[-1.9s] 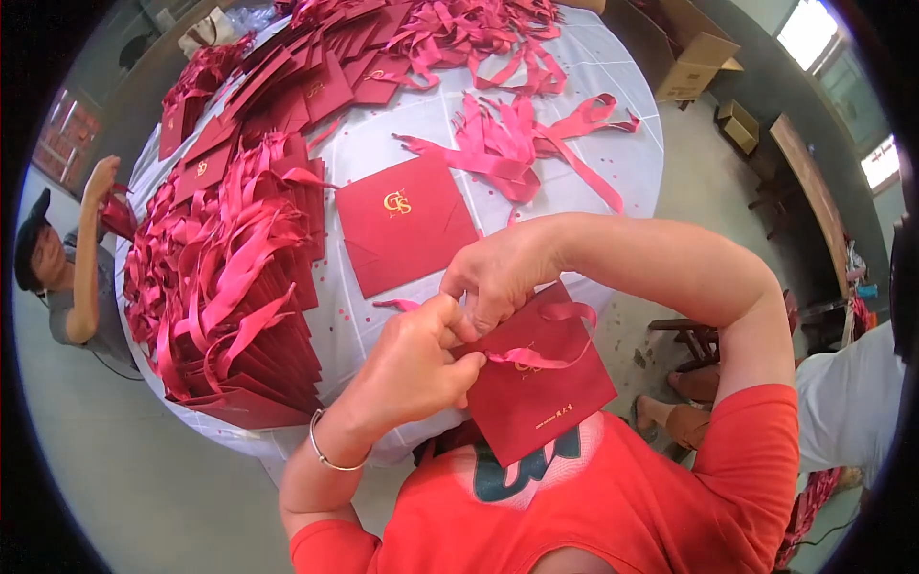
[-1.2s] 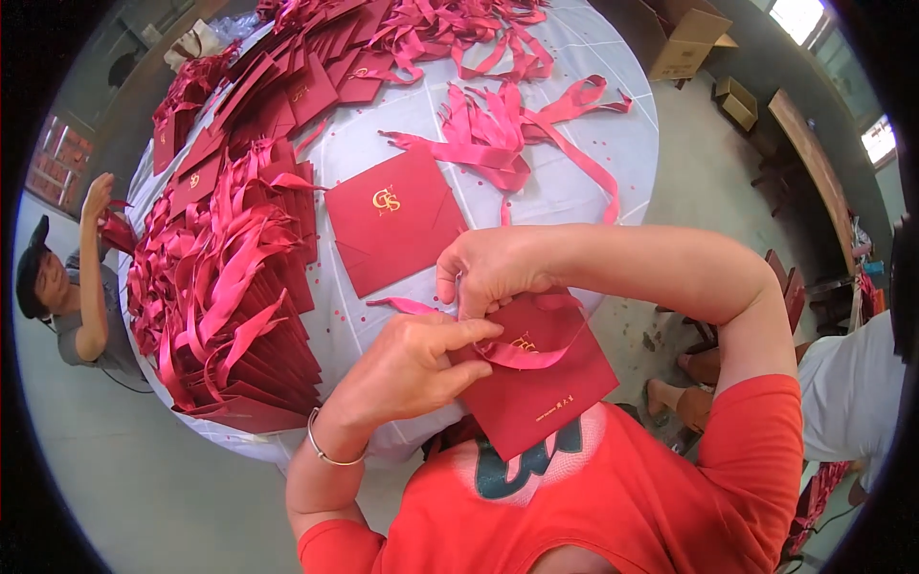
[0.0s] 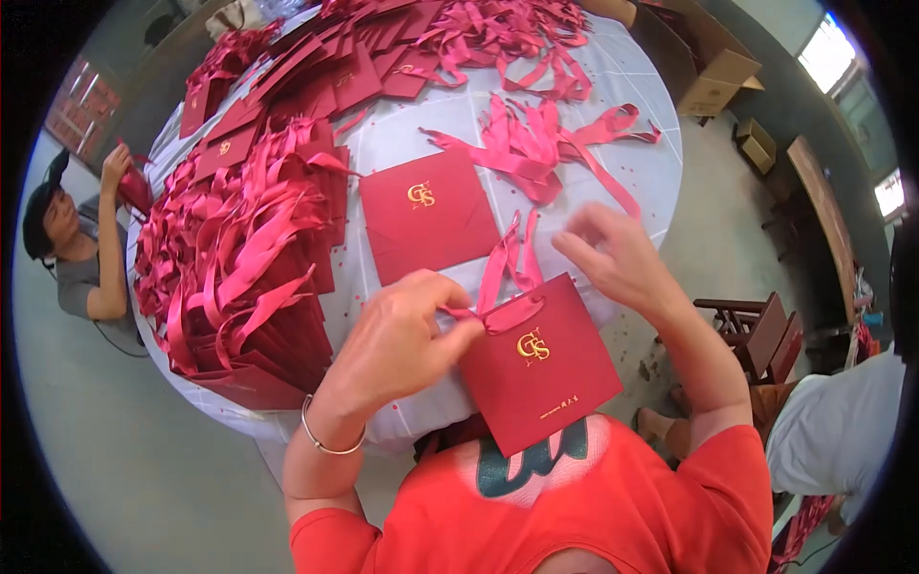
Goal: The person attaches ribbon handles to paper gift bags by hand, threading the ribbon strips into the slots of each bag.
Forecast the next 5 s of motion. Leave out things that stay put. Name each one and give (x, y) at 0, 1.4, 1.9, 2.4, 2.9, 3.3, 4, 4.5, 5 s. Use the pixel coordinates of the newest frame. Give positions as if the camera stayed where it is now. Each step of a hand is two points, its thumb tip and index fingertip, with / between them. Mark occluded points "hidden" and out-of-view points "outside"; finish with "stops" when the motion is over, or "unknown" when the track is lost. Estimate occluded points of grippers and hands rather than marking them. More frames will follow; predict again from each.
red paper gift bag: (538, 366) (520, 380) (450, 127) (367, 87) (369, 96) stops
red paper gift bag: (428, 215) (428, 215) (428, 215) (428, 215) (428, 215) (428, 215) (481, 269) (483, 339) (488, 344)
pink satin ribbon: (503, 309) (465, 302) (455, 47) (360, 52) (366, 60) stops
pink satin ribbon: (610, 184) (610, 184) (610, 184) (610, 184) (610, 184) (610, 184) (610, 184) (610, 184) (632, 224)
left hand: (470, 323)/(460, 311) (453, 245)/(464, 241) (449, 241)/(385, 185) (500, 282)/(448, 223) (490, 290)/(451, 232) (493, 294)/(467, 241) (414, 251)/(399, 206) (460, 277)/(450, 267) (467, 280)/(444, 289)
right hand: (555, 242)/(570, 238) (561, 322)/(555, 307) (535, 69)/(527, 64) (417, 46)/(413, 46) (417, 79)/(425, 60) (455, 208)/(444, 145) (485, 198)/(493, 186) (485, 271)/(488, 248) (604, 174)/(615, 176)

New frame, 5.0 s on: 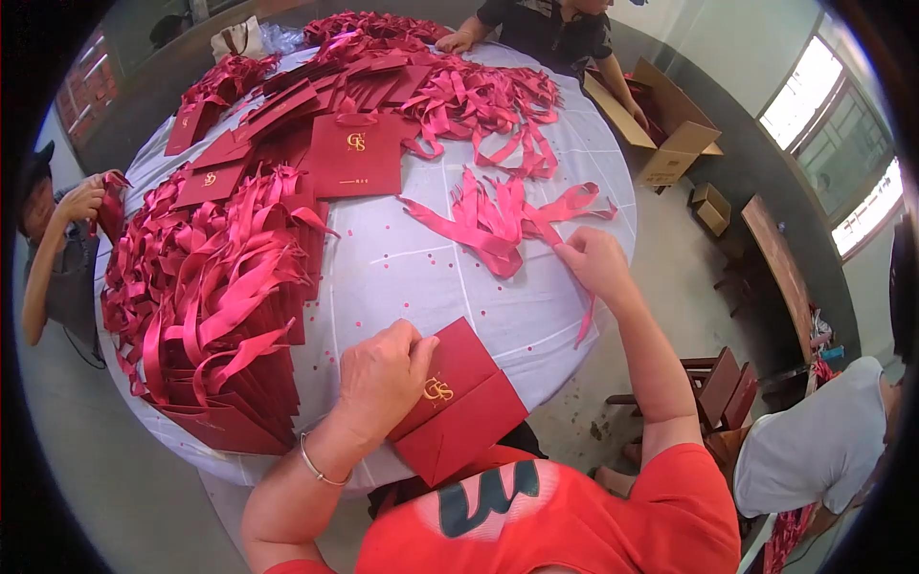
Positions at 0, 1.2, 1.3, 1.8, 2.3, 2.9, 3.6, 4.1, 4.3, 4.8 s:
red paper gift bag: (451, 402) (450, 406) (454, 409) (457, 414) (462, 421) stops
pink satin ribbon: (586, 294) (549, 287) (549, 289) (547, 279) (548, 281) stops
left hand: (434, 342)/(411, 349) (432, 349)/(427, 347) (437, 354)/(440, 354) (442, 363)/(456, 363) (448, 380)/(461, 373) (446, 380)/(450, 374) (440, 385)/(454, 380) (441, 372)/(452, 371) (440, 373)/(449, 371) (437, 374)/(439, 373)
right hand: (562, 248)/(573, 250) (519, 354)/(513, 341) (495, 360)/(493, 346) (479, 365)/(477, 351) (479, 365)/(477, 354) (477, 370)/(474, 359) (476, 371)/(474, 360) (477, 354)/(479, 347) (479, 350)/(480, 342) (482, 344)/(481, 338)

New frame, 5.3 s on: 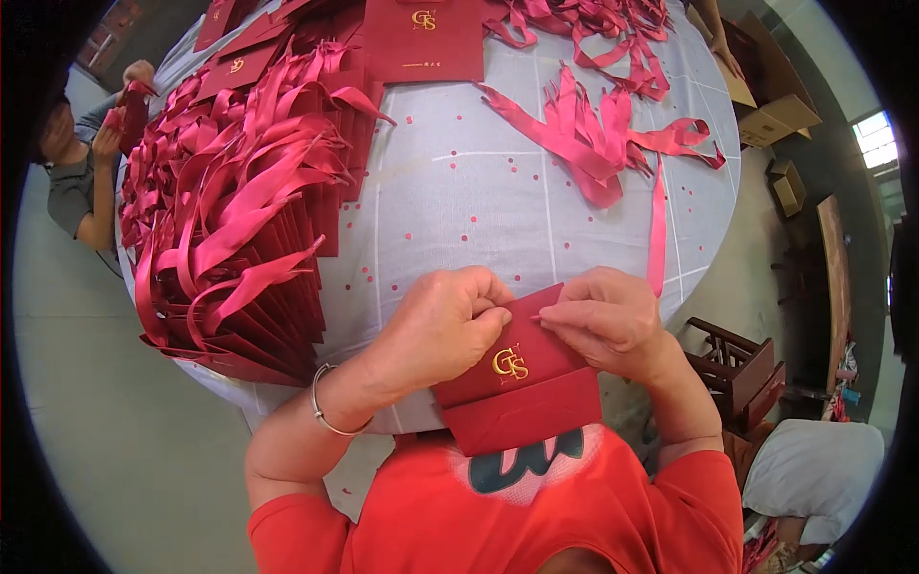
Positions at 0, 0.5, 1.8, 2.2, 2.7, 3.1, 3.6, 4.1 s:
right hand: (553, 323)/(553, 313) (557, 329)/(555, 319) (566, 322)/(565, 312) (555, 333)/(550, 324) (557, 336)/(554, 327) (559, 325)/(563, 317) (581, 316)/(581, 303) (564, 325)/(562, 317)

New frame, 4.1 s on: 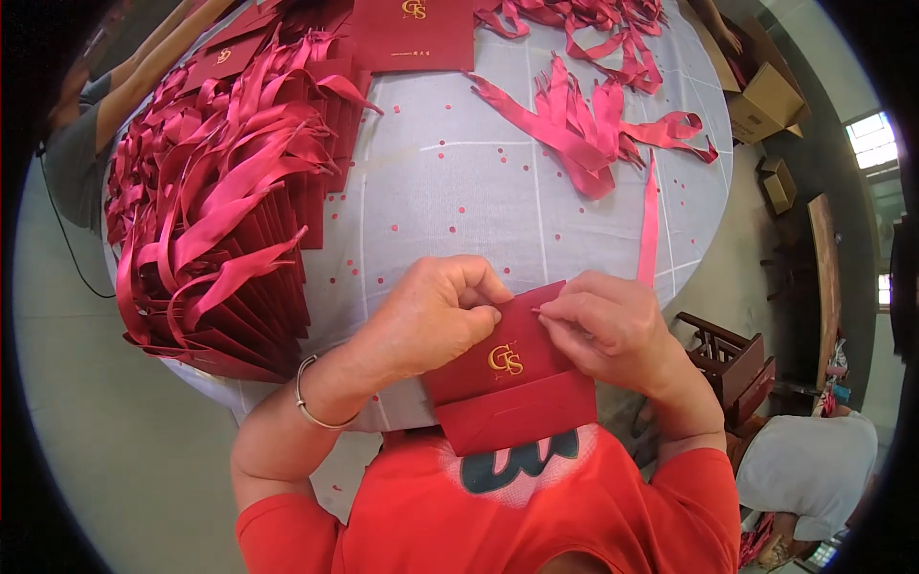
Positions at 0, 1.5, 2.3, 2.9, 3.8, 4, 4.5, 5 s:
red paper gift bag: (510, 370) (497, 378) (509, 379) (525, 393) (515, 380) stops
pink satin ribbon: (648, 241) (618, 250) (603, 296) (601, 331) (568, 323) (585, 310) (616, 313) (587, 298)
left hand: (494, 317)/(506, 310) (495, 315)/(502, 302) (507, 324)/(504, 310) (532, 350)/(523, 334) (517, 321)/(511, 304) (517, 318)/(513, 300) (498, 311)/(512, 302) (473, 312)/(501, 293)
right hand: (556, 319)/(554, 311) (534, 322)/(542, 320) (558, 321)/(567, 307) (543, 331)/(561, 326) (604, 337)/(611, 308) (630, 318)/(638, 303) (717, 377)/(694, 285) (646, 272)/(649, 265)

